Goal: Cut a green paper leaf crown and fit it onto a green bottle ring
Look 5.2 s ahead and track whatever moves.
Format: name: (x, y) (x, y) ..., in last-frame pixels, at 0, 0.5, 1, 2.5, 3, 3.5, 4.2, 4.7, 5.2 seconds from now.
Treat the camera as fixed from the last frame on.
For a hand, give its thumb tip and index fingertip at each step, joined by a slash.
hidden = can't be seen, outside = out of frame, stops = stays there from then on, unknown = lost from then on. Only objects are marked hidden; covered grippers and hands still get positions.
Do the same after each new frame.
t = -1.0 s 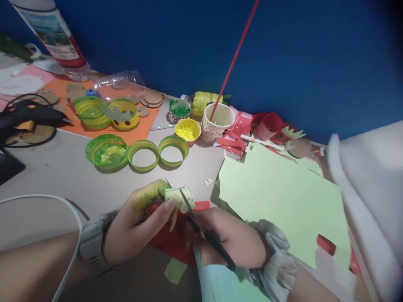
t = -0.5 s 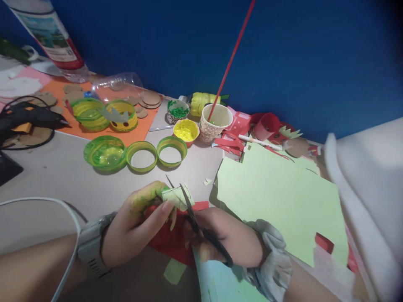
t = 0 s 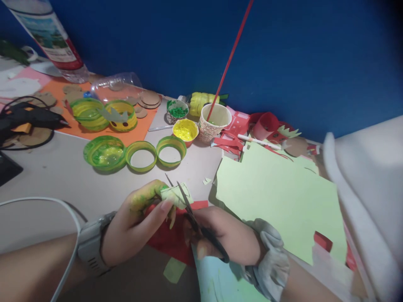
left hand: (172, 196)/(170, 222) (171, 193)/(169, 222) (171, 193)/(168, 220) (169, 192)/(165, 212) (167, 190)/(165, 216) (166, 191)/(161, 215) (167, 191)/(160, 213) (166, 191)/(160, 210) (167, 191)/(162, 209)

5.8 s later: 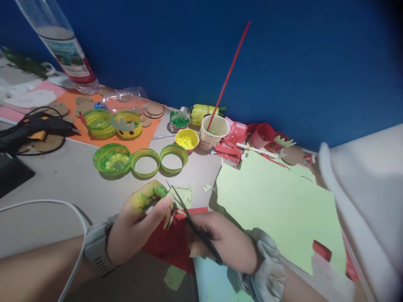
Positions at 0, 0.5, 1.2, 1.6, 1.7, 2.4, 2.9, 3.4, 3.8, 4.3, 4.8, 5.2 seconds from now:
right hand: (181, 257)/(192, 247) (182, 254)/(192, 245) (182, 258)/(190, 246) (192, 256)/(195, 246) (192, 256)/(194, 246) (191, 256)/(197, 245) (188, 254)/(195, 247) (187, 254)/(197, 245) (186, 253)/(197, 245) (185, 251)/(196, 246) (185, 250)/(195, 247) (180, 250)/(198, 247)

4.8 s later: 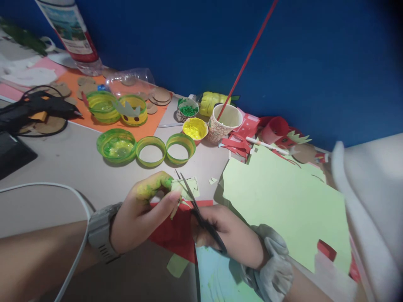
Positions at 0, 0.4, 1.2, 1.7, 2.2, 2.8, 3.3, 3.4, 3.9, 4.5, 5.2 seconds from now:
black-handled scissors: (199, 215) (198, 214) (199, 214) (198, 214) (200, 218) (236, 201) (233, 202) (229, 203) (223, 202) (207, 216) (209, 214)
small light green paper piece: (185, 189) (184, 189) (185, 188) (184, 188) (179, 188) (192, 188) (197, 197) (197, 200) (187, 193) (182, 185) (189, 194)
left hand: (177, 190)/(172, 212) (177, 190)/(172, 212) (178, 190)/(172, 212) (179, 189)/(172, 211) (173, 184)/(169, 209) (187, 192)/(183, 207) (194, 199)/(188, 207) (195, 199)/(189, 207) (187, 188)/(190, 193) (182, 186)/(180, 195) (189, 195)/(188, 208)
right hand: (193, 242)/(199, 238) (186, 241)/(202, 239) (188, 241)/(201, 238) (185, 242)/(200, 238) (184, 242)/(196, 235) (203, 207)/(198, 200) (209, 208)/(207, 208) (206, 212)/(205, 211) (202, 208)/(198, 206) (197, 248)/(201, 233) (205, 248)/(191, 228)

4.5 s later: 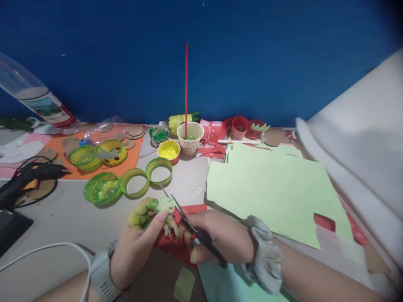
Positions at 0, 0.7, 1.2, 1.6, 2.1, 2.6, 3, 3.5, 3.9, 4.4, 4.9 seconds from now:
black-handled scissors: (191, 228) (191, 226) (191, 226) (190, 225) (189, 226) (189, 226) (188, 233) (199, 208) (200, 211) (201, 210) (202, 207)
small light green paper piece: (166, 206) (171, 213) (171, 213) (172, 213) (170, 214) (170, 213) (168, 211) (185, 181) (183, 190) stops
left hand: (165, 207)/(165, 216) (171, 214)/(172, 227) (172, 216)/(173, 230) (172, 216)/(171, 234) (169, 214)/(171, 231) (165, 214)/(166, 231) (163, 210)/(163, 227) (184, 179)/(188, 183) (181, 187)/(184, 195) (181, 191)/(186, 201) (184, 186)/(187, 207)
right hand: (181, 262)/(192, 247) (184, 260)/(182, 245) (185, 258)/(180, 243) (186, 257)/(180, 243) (183, 261)/(182, 246) (183, 264)/(185, 249) (185, 284)/(185, 254) (210, 232)/(192, 229) (213, 237)/(190, 234) (212, 240)/(190, 233) (213, 229)/(198, 227)

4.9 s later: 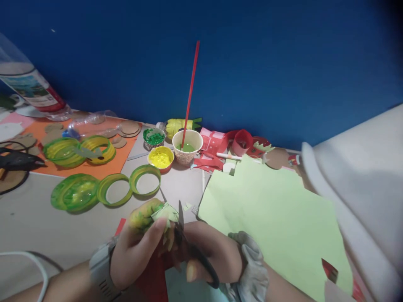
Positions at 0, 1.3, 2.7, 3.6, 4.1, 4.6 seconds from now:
right hand: (189, 285)/(175, 261) (188, 281)/(178, 265) (185, 279)/(180, 261) (183, 275)/(177, 259) (185, 277)/(180, 259) (184, 270)/(183, 256)

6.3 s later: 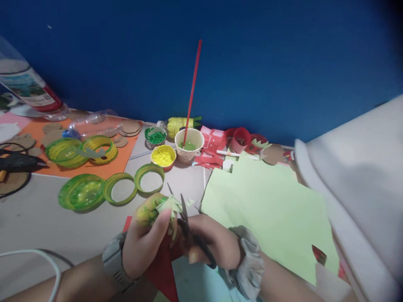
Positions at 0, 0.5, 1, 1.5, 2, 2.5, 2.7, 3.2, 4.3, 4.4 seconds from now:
left hand: (169, 202)/(169, 231) (170, 205)/(169, 215) (174, 203)/(171, 223) (172, 203)/(168, 222) (172, 203)/(167, 218) (174, 203)/(167, 219) (174, 202)/(168, 217) (179, 207)/(169, 219) (178, 205)/(168, 220) (175, 204)/(168, 217)

